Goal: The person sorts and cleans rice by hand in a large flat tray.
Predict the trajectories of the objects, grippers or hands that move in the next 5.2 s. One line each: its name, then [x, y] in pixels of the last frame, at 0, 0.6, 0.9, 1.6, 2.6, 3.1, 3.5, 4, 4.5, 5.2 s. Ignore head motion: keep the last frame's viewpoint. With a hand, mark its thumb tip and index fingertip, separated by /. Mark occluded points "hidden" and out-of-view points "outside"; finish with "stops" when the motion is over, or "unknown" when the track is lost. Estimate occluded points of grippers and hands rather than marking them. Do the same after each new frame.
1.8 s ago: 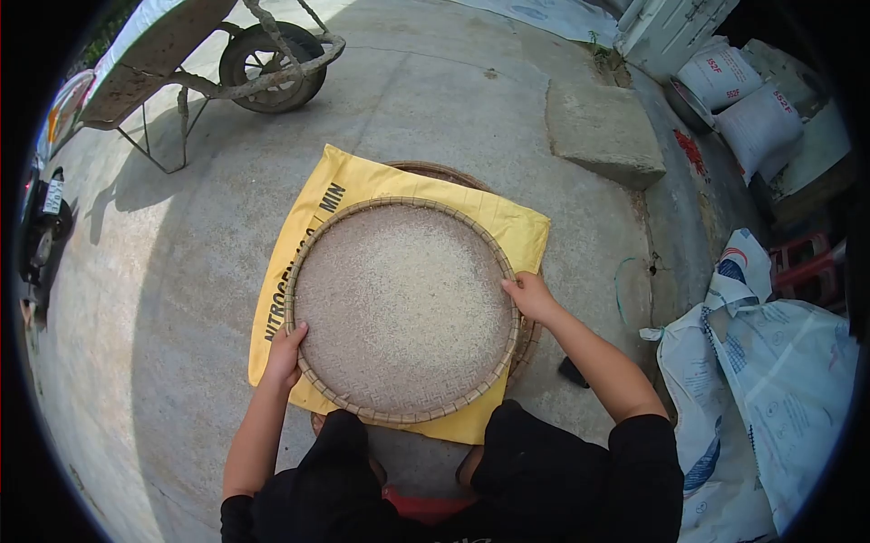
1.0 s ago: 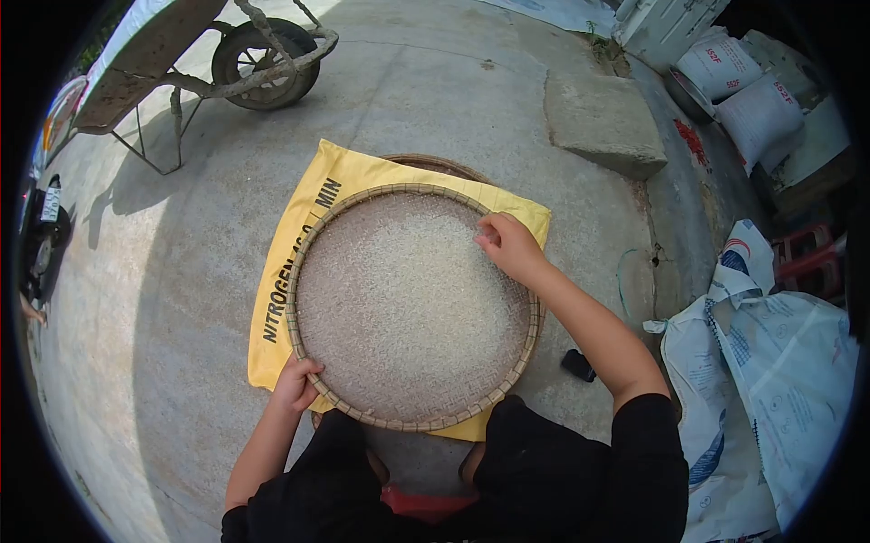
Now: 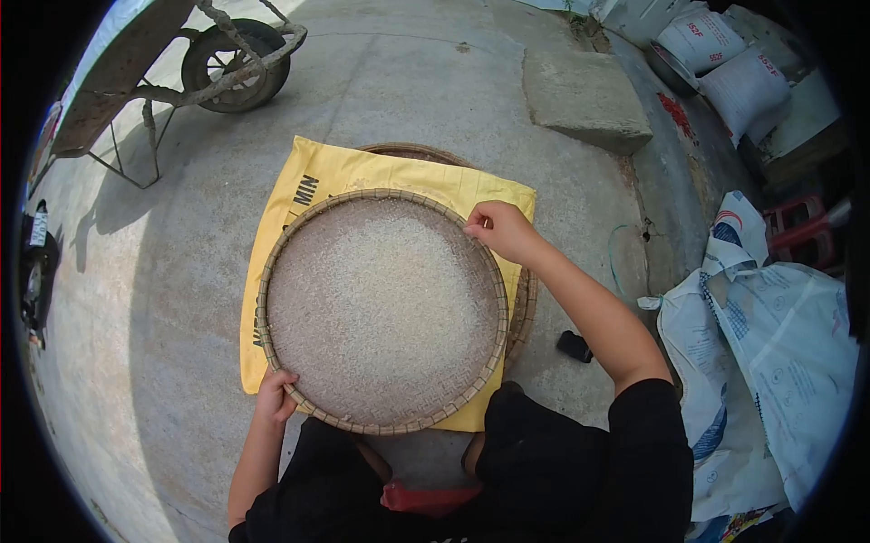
round woven bamboo sieve tray with rice: [382, 311] [359, 311] [382, 312] [385, 311] [386, 309] [386, 311] [351, 307] [375, 304] stops
left hand: [294, 378]/[293, 344] [280, 383]/[279, 354] [293, 380]/[292, 345] [297, 378]/[296, 340] [299, 378]/[297, 338] [297, 378]/[296, 341] [276, 383]/[273, 351] [283, 375]/[284, 343] unknown
right hand: [469, 233]/[474, 230] [439, 256]/[444, 247] [385, 267]/[383, 260] [378, 265]/[377, 264] [368, 267]/[367, 264] [377, 262]/[378, 260] [496, 286]/[500, 279] [394, 216]/[395, 210] [404, 210]/[399, 209] [407, 211]/[401, 209]

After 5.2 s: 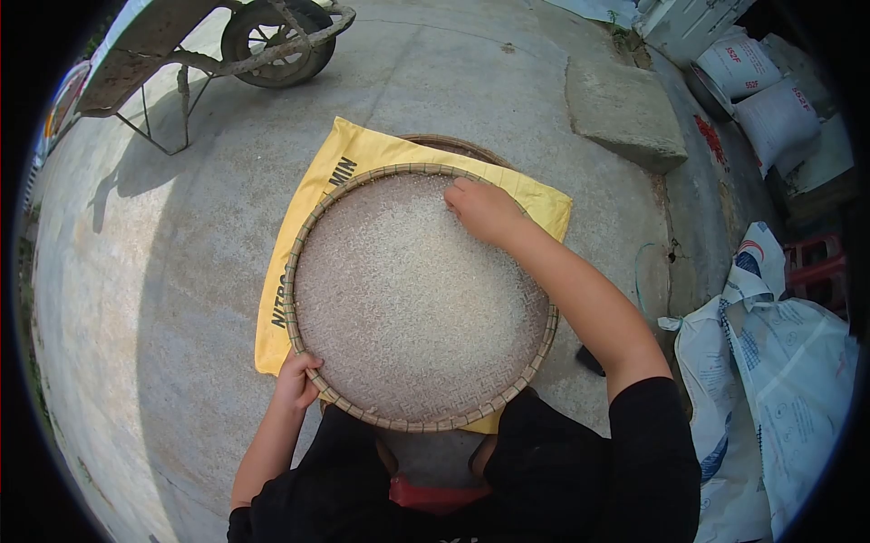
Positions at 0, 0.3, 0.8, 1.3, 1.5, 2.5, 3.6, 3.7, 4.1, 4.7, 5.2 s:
round woven bamboo sieve tray with rice: [420, 297] [419, 298] [419, 298] [418, 298] [417, 298] hidden [392, 290] [392, 290] [395, 290] [400, 290] [391, 291]
right hand: [463, 206]/[456, 203] [463, 207]/[456, 203] [457, 207]/[458, 204] [465, 209]/[459, 207] [490, 215]/[488, 211] [472, 216]/[471, 214] [544, 283]/[538, 266] [522, 274]/[516, 259] [481, 287]/[479, 284] [483, 284]/[484, 282] [529, 305]/[530, 300]

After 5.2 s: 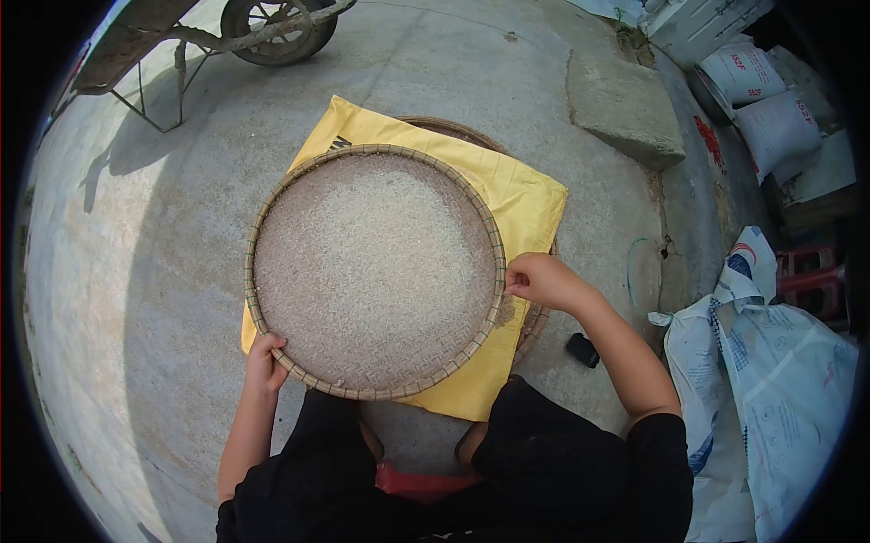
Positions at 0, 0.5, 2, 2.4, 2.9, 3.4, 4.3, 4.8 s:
right hand: [515, 290]/[516, 285] [450, 276]/[450, 274] [457, 272]/[455, 268] [532, 291]/[529, 290] [400, 267]/[398, 264] [400, 275]/[400, 271] [452, 268]/[462, 253] [368, 257]/[369, 252]

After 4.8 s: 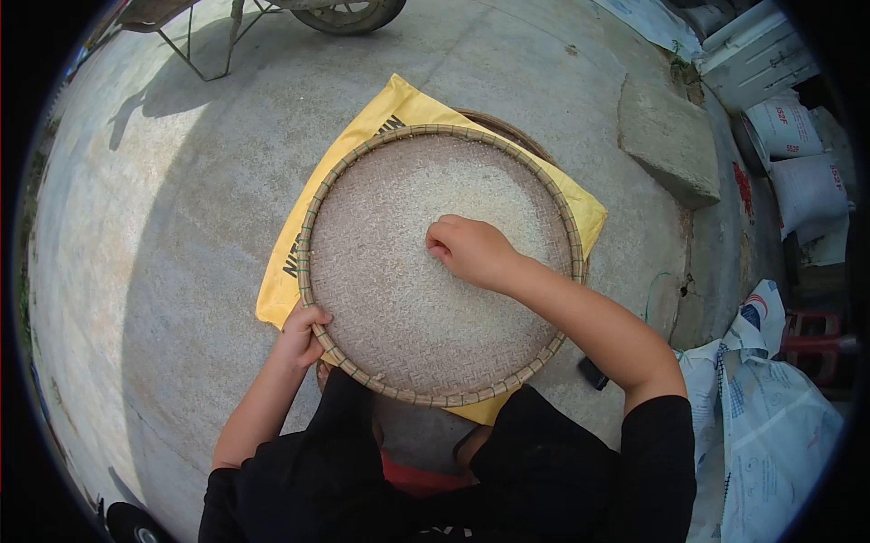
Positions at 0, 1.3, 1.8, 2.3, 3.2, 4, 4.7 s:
round woven bamboo sieve tray with rice: [440, 265] [434, 264] [467, 253] [489, 258] [465, 271] [490, 263] [480, 260]
left hand: [326, 319]/[332, 277] [321, 322]/[325, 285] [323, 263]/[311, 238] [450, 244]/[448, 233] [479, 295]/[487, 284] [369, 244]/[367, 235] [424, 273]/[421, 266]
right hand: [436, 251]/[438, 246] [566, 287]/[567, 268] [579, 295]/[568, 279] [592, 307]/[581, 291] [574, 311]/[561, 295] [585, 309]/[576, 295] [575, 308]/[563, 294]

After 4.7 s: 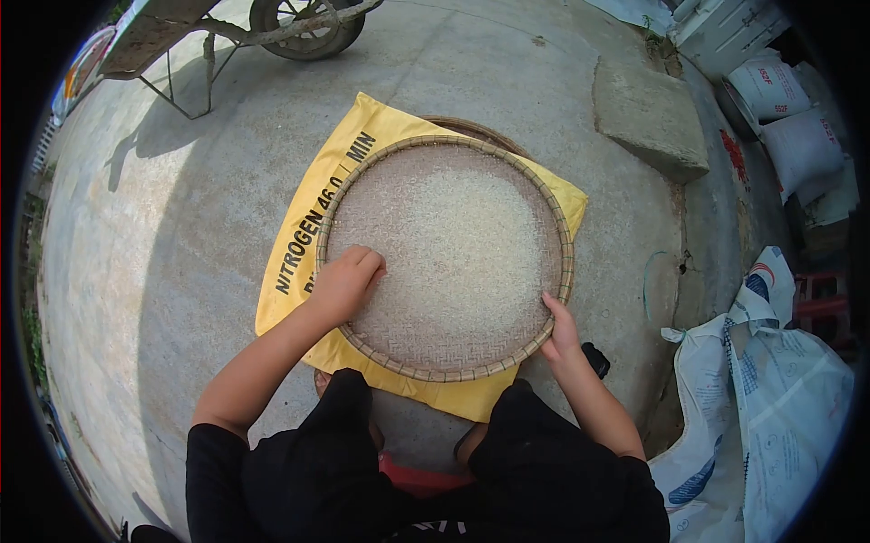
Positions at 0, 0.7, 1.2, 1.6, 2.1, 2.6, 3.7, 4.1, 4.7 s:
round woven bamboo sieve tray with rice: [444, 258] [447, 257] [444, 263] [456, 266] [430, 269] [444, 269] [431, 268] stops
left hand: [381, 273]/[378, 268] [405, 274]/[406, 255] [344, 283]/[340, 280] [324, 266]/[324, 260] [309, 251]/[332, 251] [314, 263]/[327, 261] [301, 260]/[319, 256] [299, 260]/[316, 258] [307, 263]/[325, 261]
right hand: [544, 294]/[534, 282] [546, 292]/[535, 281] [544, 296]/[534, 284] [552, 299]/[542, 289] [552, 241]/[543, 247] [557, 254]/[551, 258] [545, 258]/[541, 262] [544, 259]/[539, 262] [551, 252]/[537, 257]

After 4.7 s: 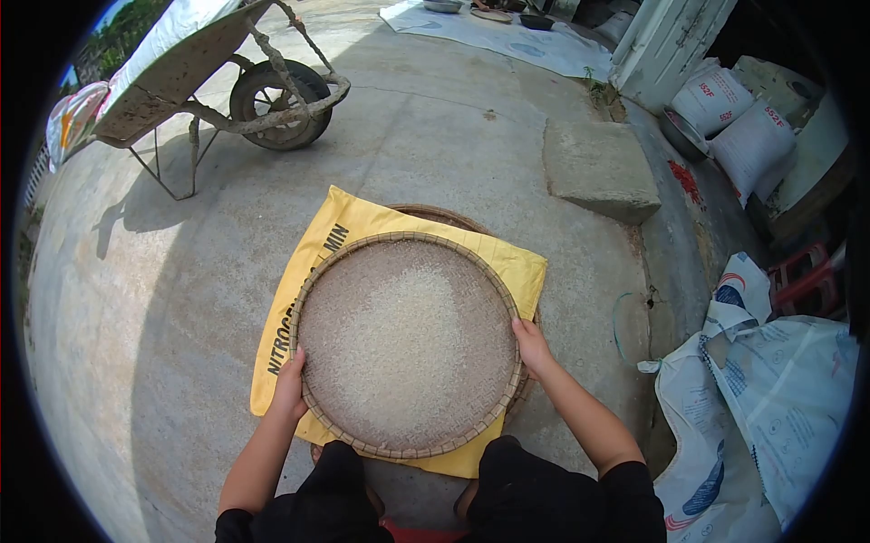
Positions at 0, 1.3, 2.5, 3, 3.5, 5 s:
round woven bamboo sieve tray with rice: [406, 343] [400, 347] [398, 350] [404, 350] [414, 332] [418, 329]
left hand: [299, 348]/[314, 345] [293, 356]/[311, 351] [291, 360]/[308, 356] [294, 352]/[311, 350] [389, 375]/[391, 359] [415, 385]/[411, 376]
right hand: [514, 318]/[503, 324] [439, 333]/[442, 329] [443, 318]/[449, 315] [495, 311]/[503, 305] [515, 344]/[505, 344] [522, 334]/[511, 332]

